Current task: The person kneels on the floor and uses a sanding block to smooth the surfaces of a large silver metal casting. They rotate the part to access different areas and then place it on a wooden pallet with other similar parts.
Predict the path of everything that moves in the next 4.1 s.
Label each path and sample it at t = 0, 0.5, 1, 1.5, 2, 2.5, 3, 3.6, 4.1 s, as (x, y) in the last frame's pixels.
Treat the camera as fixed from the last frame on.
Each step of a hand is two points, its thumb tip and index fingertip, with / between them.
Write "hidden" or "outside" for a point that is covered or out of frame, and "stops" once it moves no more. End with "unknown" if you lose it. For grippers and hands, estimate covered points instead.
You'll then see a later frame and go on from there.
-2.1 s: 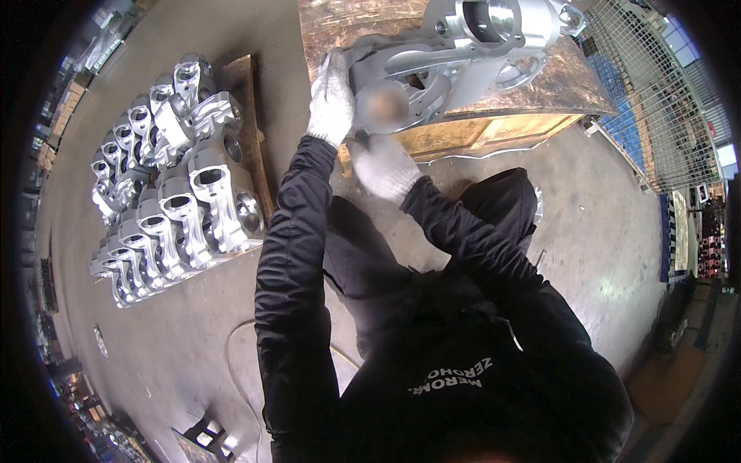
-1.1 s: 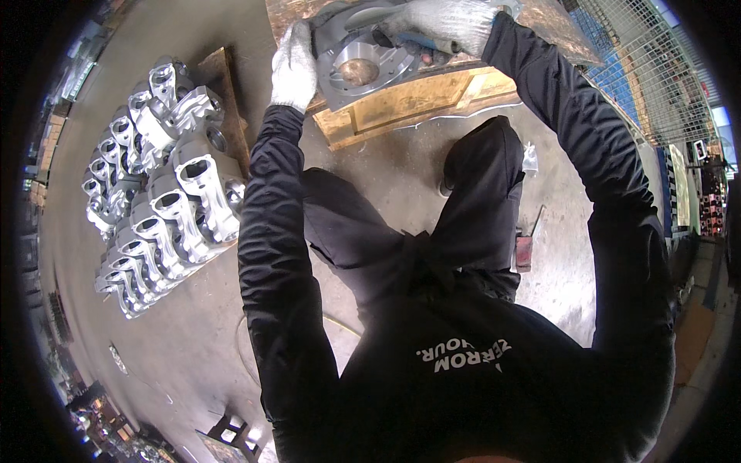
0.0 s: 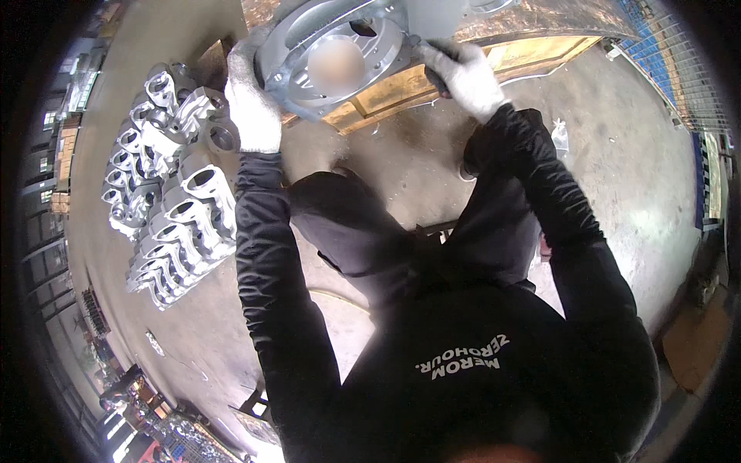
large silver metal casting: (365, 29) (383, 5) (386, 15) (373, 28) (364, 35) (366, 34) (367, 29) (385, 17) outside
blue-handled deburring tool: (432, 72) (379, 108) (392, 96) (382, 99) (374, 107) hidden hidden hidden (345, 122)
left hand: (261, 57)/(264, 36) (256, 53)/(263, 35) (297, 67)/(269, 47) (304, 65)/(268, 46) (307, 68)/(270, 46) (287, 67)/(264, 48) (302, 65)/(262, 49) (270, 52)/(258, 44) (227, 145)/(235, 125)
right hand: (421, 55)/(420, 56) (378, 107)/(379, 96) (386, 105)/(393, 91) (374, 98)/(386, 85) (363, 108)/(377, 93) (343, 122)/(367, 100) (330, 128)/(352, 109) (293, 163)/(297, 148) (332, 127)/(341, 104)

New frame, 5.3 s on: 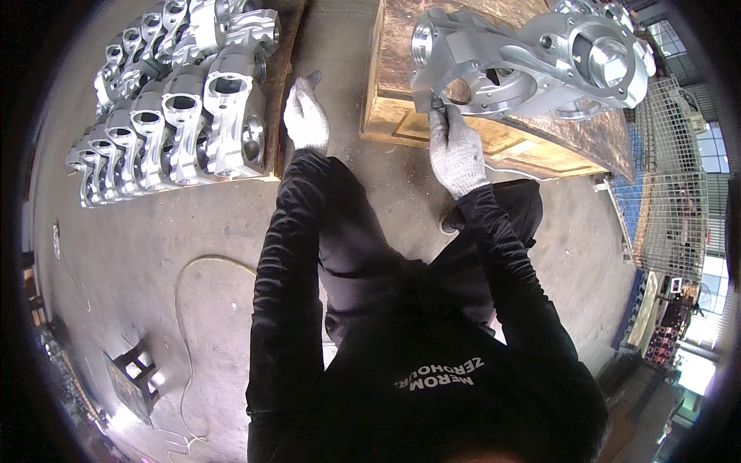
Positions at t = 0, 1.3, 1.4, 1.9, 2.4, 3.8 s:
large silver metal casting: (527, 67) (548, 76) (552, 80) (541, 66) (547, 68) (543, 74)
blue-handled deburring tool: (439, 109) (549, 167) (554, 171) (548, 156) (540, 158) (543, 116)
left hand: (297, 80)/(312, 76) (478, 59)/(501, 32) (484, 70)/(500, 38) (499, 0)/outside (607, 12)/outside (612, 18)/(598, 5)
right hand: (435, 113)/(440, 109) (545, 168)/(546, 168) (552, 170)/(554, 171) (547, 153)/(548, 154) (538, 153)/(536, 161) (544, 112)/(530, 118)

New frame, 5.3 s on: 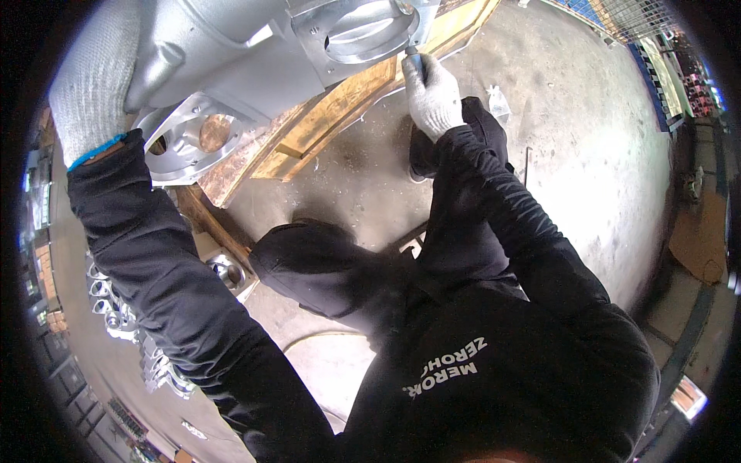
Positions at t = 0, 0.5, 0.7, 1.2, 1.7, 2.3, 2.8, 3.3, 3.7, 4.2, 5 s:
large silver metal casting: hidden (253, 43) (257, 41) (291, 7) (287, 46) (285, 6) (239, 49) (235, 59) (235, 51) (232, 57) (240, 51)
blue-handled deburring tool: (415, 60) (361, 86) (338, 90) (464, 44) hidden hidden (410, 82) (384, 114) (365, 137) (396, 46) (394, 111)
right hand: (407, 62)/(412, 60) (354, 89)/(360, 89) (332, 93)/(340, 95) (447, 29)/(448, 31) (417, 49)/(422, 29) (409, 89)/(402, 66) (410, 90)/(409, 72) (382, 117)/(388, 114) (367, 144)/(378, 138) (390, 58)/(393, 39) (387, 116)/(381, 106)

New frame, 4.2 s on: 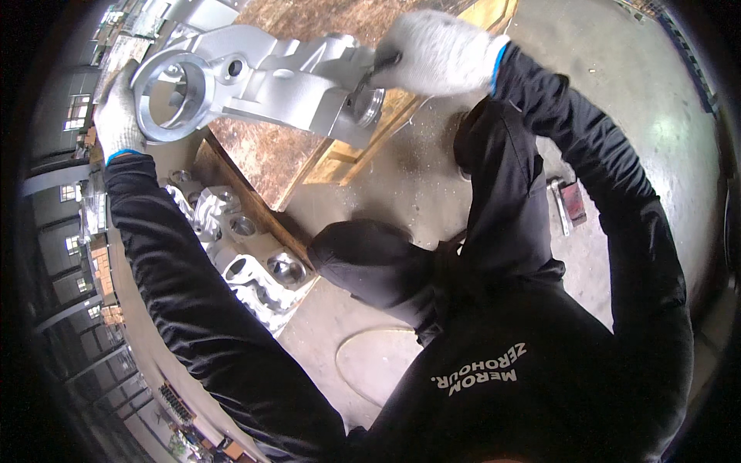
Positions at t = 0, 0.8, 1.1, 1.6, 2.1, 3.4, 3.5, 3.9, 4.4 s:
large silver metal casting: (264, 83) (269, 78) (275, 79) (258, 94) (242, 73) (266, 80) (271, 77) (258, 102) (261, 88)
blue-handled deburring tool: (384, 64) (408, 118) (371, 47) (250, 64) hidden outside (364, 5) (369, 57) (381, 144)
left hand: (130, 66)/(131, 73) (135, 55)/(133, 57) (147, 51)/(145, 55) (150, 48)/(149, 52) (156, 37)/(143, 51) (143, 63)/(138, 67) (143, 63)/(130, 76) (139, 69)/(133, 87) (163, 14)/(149, 10)
right hand: (377, 76)/(384, 57) (400, 123)/(398, 113) (363, 59)/(355, 30) (245, 74)/(251, 48) (215, 136)/(223, 121) (307, 17)/(316, 6) (347, 16)/(354, 14) (356, 56)/(352, 69) (375, 160)/(372, 128)

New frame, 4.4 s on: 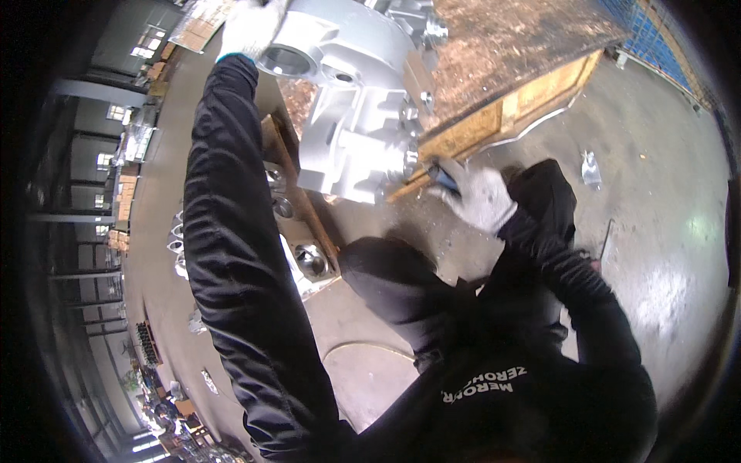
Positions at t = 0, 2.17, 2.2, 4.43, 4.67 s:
blue-handled deburring tool: (442, 177) (462, 164) (467, 159) (437, 146) (456, 125)
right hand: (433, 190)/(438, 161) (457, 170)/(457, 157) (466, 167)/(466, 154) (429, 146)/(435, 152) (446, 129)/(454, 133)

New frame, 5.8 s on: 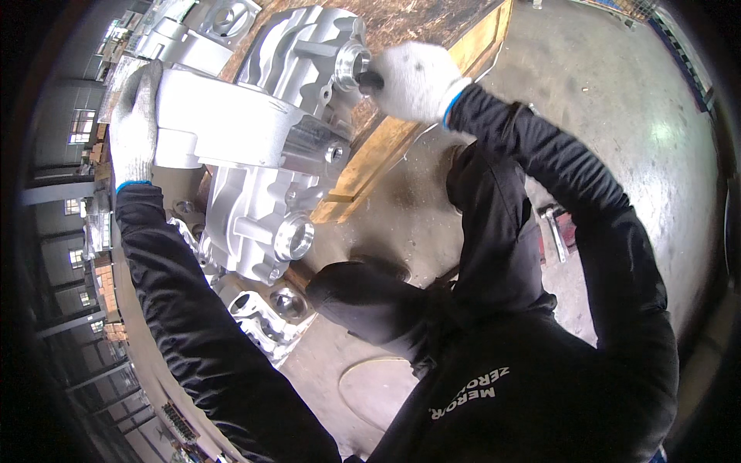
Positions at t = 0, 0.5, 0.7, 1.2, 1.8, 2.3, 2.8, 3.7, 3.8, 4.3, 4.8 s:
large silver metal casting: (266, 137) (255, 147) (262, 142) (272, 140) (268, 127) (274, 130) (277, 124) (275, 125) (270, 127) stops
blue-handled deburring tool: (370, 80) (393, 52) (401, 74) (369, 23) (417, 144) (407, 155) (391, 149) (408, 165) (413, 149) (396, 130) (392, 152)
left hand: (150, 75)/(146, 66) (135, 85)/(133, 76) (141, 78)/(137, 70) (185, 58)/(137, 81) (164, 79)/(147, 68) (164, 81)/(146, 68) (170, 77)/(154, 60) (161, 83)/(144, 66) (159, 85)/(142, 67) (157, 92)/(141, 71) (156, 90)/(136, 75)
right hand: (372, 82)/(381, 76) (390, 49)/(391, 45) (386, 82)/(389, 76) outside (410, 157)/(409, 133) (404, 158)/(408, 145) (400, 150)/(400, 136) (405, 169)/(398, 156) (406, 157)/(405, 139) (393, 134)/(395, 118) (389, 159)/(389, 144)

